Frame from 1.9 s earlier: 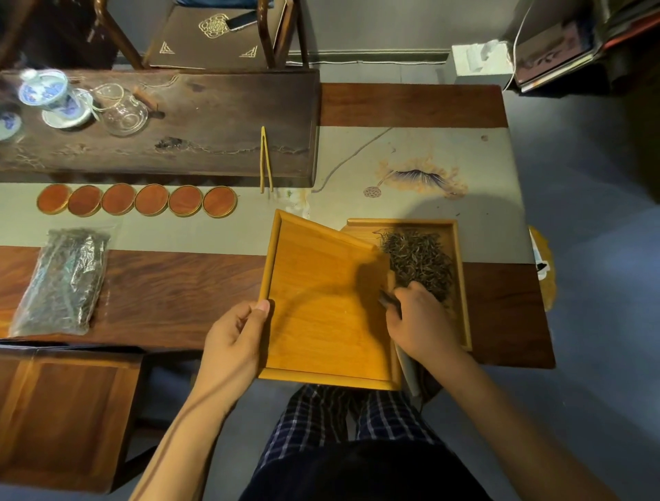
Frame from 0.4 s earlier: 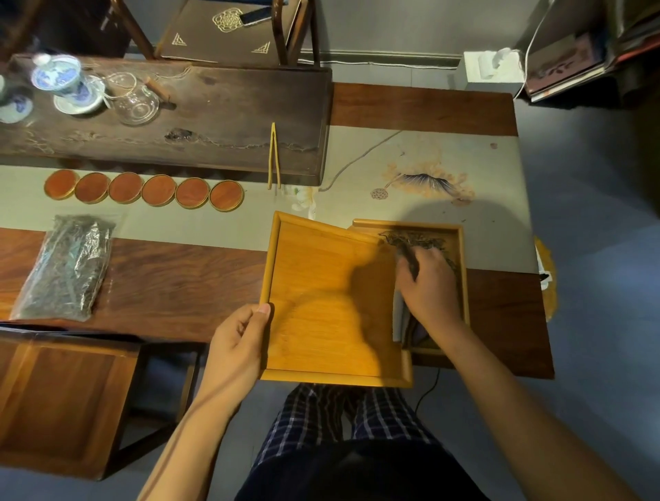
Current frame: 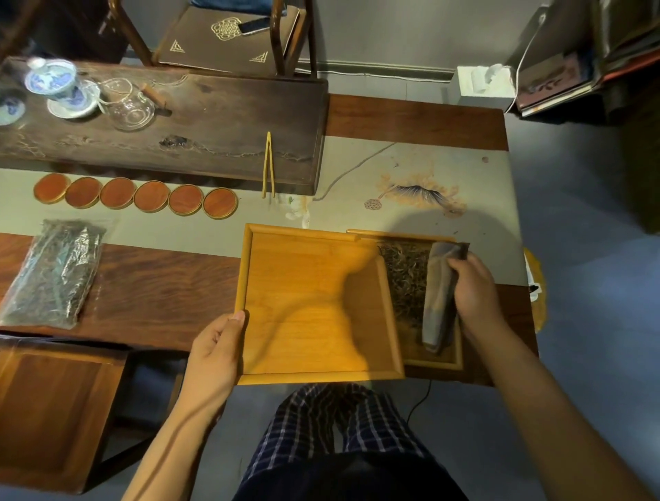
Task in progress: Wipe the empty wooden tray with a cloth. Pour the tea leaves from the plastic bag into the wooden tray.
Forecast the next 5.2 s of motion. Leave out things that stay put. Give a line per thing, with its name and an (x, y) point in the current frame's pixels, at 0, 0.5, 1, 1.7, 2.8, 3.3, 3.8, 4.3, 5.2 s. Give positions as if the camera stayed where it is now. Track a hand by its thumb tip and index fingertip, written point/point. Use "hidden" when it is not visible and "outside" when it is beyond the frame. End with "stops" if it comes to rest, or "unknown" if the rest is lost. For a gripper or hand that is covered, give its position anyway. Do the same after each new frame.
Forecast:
shallow square wooden tray: (318, 305) (312, 291) (296, 288) (286, 280) (176, 286) (210, 284) (219, 283) stops
folded gray cloth: (441, 292) (429, 254) (359, 195) (358, 203) (380, 204) stops
clear plastic bag: (55, 274) (55, 274) (55, 274) (55, 274) (55, 274) (55, 274) (55, 274) (61, 269) (91, 270)
batch of dark tea leaves: (56, 274) (56, 274) (56, 274) (56, 274) (56, 274) (56, 274) (56, 274) (62, 264) (92, 267)
left hand: (241, 311)/(252, 339) (235, 303)/(257, 310) (217, 299)/(235, 302) (206, 296)/(226, 292) (104, 298)/(101, 311) (146, 291)/(145, 293) (159, 286)/(154, 296) (15, 269)/(5, 274) (69, 267)/(41, 250)
right hand: (451, 257)/(439, 249) (405, 217)/(403, 214) (334, 188)/(335, 188) (345, 205)/(351, 189) (229, 301)/(224, 310) (258, 297)/(259, 298) (265, 295)/(266, 296) (112, 232)/(125, 222) (88, 214)/(103, 215)

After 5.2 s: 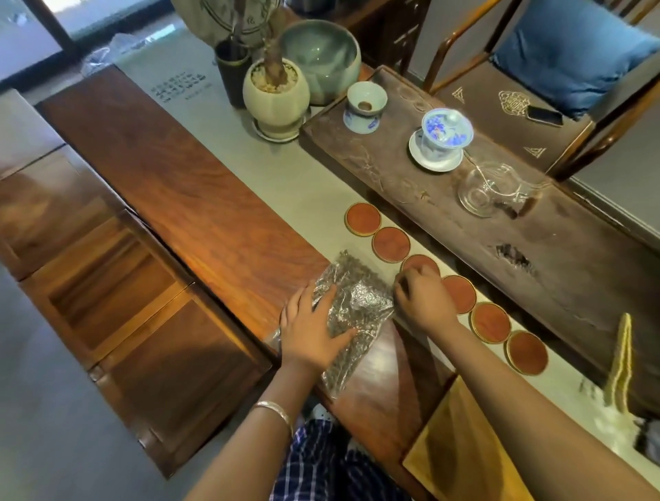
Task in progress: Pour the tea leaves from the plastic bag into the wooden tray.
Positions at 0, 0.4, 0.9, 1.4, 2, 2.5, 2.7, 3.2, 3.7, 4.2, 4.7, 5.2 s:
clear plastic bag: (345, 318) (348, 318) (404, 329) (447, 398) (450, 411) (452, 410) (440, 405) (442, 403) (449, 414) (495, 465) (496, 445) (477, 493)
batch of dark tea leaves: (348, 315) (351, 315) (400, 350) (447, 419) (439, 452) (448, 445) (443, 432) (446, 427) (469, 433) (512, 500) outside outside
left hand: (356, 326)/(332, 283) (355, 326)/(331, 283) (439, 325)/(432, 351) (483, 406)/(484, 444) (498, 431)/(478, 441) (461, 405)/(461, 434) (425, 376)/(421, 411) (429, 357)/(429, 401) (395, 353)/(408, 320) (453, 466)/(480, 434) outside/(460, 473) outside
right hand: (398, 281)/(402, 283) (405, 274)/(410, 287) (458, 334)/(463, 346) (510, 462)/(505, 457) (490, 448)/(479, 474) (524, 432)/(515, 457) (538, 443)/(534, 483) (551, 414)/(544, 451) (534, 422)/(520, 452) (633, 454)/(602, 465) outside/(588, 489) outside

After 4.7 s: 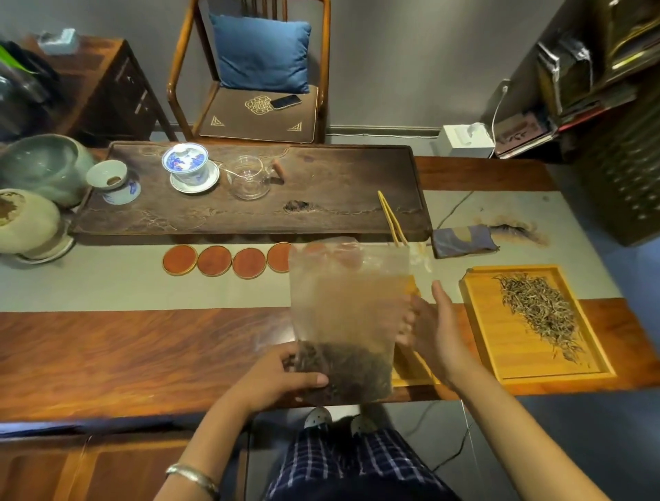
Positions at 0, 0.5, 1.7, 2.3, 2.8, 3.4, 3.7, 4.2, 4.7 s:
clear plastic bag: (345, 322) (368, 362) (383, 359) (384, 364) (386, 356) (383, 345) (387, 336) (405, 332) (405, 323)
batch of dark tea leaves: (343, 372) (365, 402) (366, 344) (362, 327) stops
left hand: (328, 378)/(327, 357) (363, 403)/(364, 395) (390, 391)/(375, 367) (367, 412)/(367, 443) (349, 388)/(355, 397) (339, 362)/(345, 369) (342, 345)/(348, 354) (345, 325)/(362, 337) (347, 302)/(354, 312)
right hand: (428, 280)/(381, 300) (395, 420)/(388, 398) (423, 379)/(427, 388) (415, 374)/(411, 366) (427, 359)/(416, 366) (428, 353)/(425, 369) (442, 332)/(431, 354) (460, 308)/(464, 339) (473, 280)/(477, 311)

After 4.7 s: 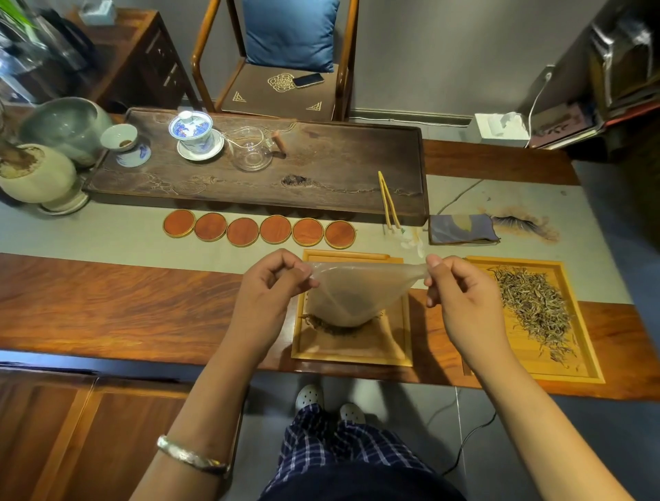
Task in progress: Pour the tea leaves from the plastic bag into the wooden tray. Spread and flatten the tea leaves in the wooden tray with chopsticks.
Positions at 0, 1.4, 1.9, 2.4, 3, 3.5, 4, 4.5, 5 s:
clear plastic bag: (356, 291) (352, 315) (349, 315) (265, 270) (165, 294) stops
bamboo chopstick tongs: (388, 201) (388, 201) (388, 201) (388, 201) (388, 201) (388, 201) (388, 201) (388, 201) (406, 215)
left hand: (304, 266)/(308, 276) (311, 374)/(312, 372) (319, 314)/(317, 321) (225, 267)/(228, 265) (138, 298)/(136, 298) (136, 274)/(116, 269) (285, 293)/(287, 296) (301, 303)/(296, 309) (303, 303)/(297, 309)
right hand: (433, 256)/(430, 287) (397, 378)/(400, 381) (387, 320)/(387, 334) (302, 287)/(303, 286) (203, 299)/(203, 303) (238, 279)/(248, 283) (417, 199)/(419, 199) (383, 211)/(382, 196) (405, 227)/(412, 224)

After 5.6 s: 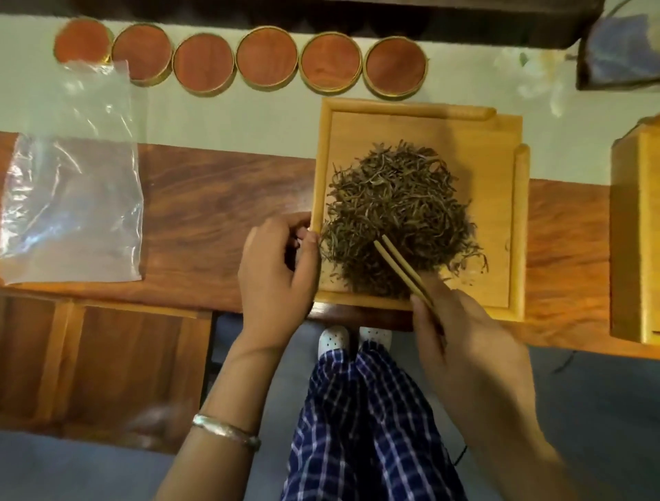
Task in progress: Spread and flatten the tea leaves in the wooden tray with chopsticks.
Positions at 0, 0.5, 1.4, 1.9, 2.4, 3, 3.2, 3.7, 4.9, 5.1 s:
bamboo chopstick tongs: (409, 279) (377, 292) (432, 306) (455, 305) (487, 292) (436, 278) (425, 271) (422, 303) (413, 246) (421, 212)
left hand: (307, 229)/(305, 242) (307, 229)/(307, 236) (310, 231)/(312, 228) (310, 231)/(311, 229) (309, 232)/(308, 231) (308, 233)/(311, 229) (309, 232)/(311, 228) (309, 233)/(311, 231) (310, 231)/(312, 229) (310, 230)/(314, 224)
right hand: (410, 304)/(418, 274) (380, 318)/(385, 288) (437, 334)/(440, 306) (460, 335)/(463, 309) (496, 321)/(493, 295) (440, 306)/(447, 279) (427, 299)/(437, 272) (423, 334)/(432, 306) (417, 265)/(419, 243) (431, 227)/(427, 224)

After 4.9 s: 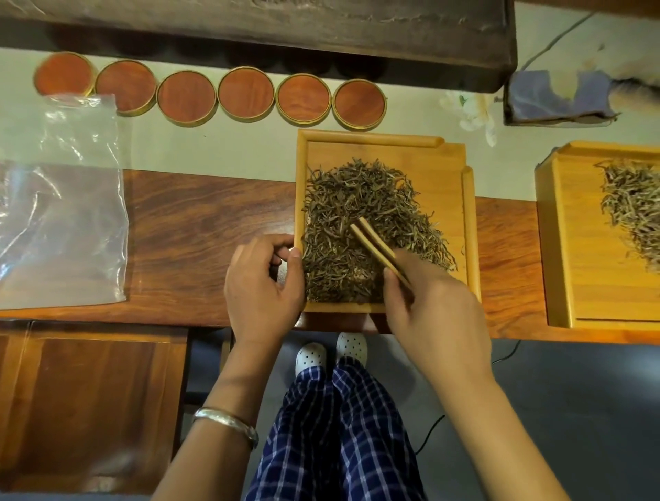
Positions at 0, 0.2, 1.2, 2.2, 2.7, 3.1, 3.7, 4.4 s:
bamboo chopstick tongs: (384, 256) (389, 227) (358, 232) (446, 262) (464, 293) (460, 308) (396, 217) (439, 211)
right hand: (388, 272)/(389, 254) (398, 238)/(394, 236) (367, 238)/(368, 242) (448, 281)/(451, 258) (467, 317)/(467, 294) (467, 336)/(466, 311) (405, 233)/(405, 215) (445, 223)/(447, 205)

